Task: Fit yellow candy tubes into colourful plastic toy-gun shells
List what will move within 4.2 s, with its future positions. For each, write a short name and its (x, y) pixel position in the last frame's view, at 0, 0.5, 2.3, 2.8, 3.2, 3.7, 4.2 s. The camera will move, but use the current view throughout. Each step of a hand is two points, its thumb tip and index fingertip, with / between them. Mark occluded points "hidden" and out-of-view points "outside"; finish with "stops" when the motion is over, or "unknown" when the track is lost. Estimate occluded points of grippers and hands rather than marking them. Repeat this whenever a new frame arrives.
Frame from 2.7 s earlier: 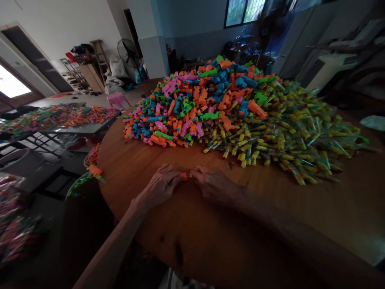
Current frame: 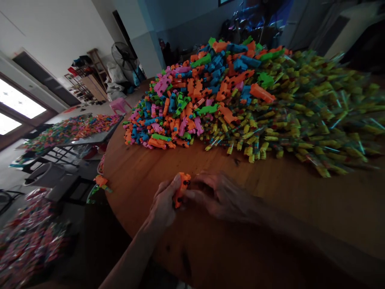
orange plastic toy-gun shell: (182, 189) (188, 193) (190, 189) (190, 188) (192, 191) stops
yellow candy tube: (201, 177) (206, 176) (200, 176) (197, 185) (198, 187) (198, 187) hidden
right hand: (186, 192)/(194, 193) (184, 199)/(192, 208) (210, 184)/(206, 183) (208, 191)/(203, 193) (208, 193)/(203, 194) (208, 191)/(205, 195) unknown

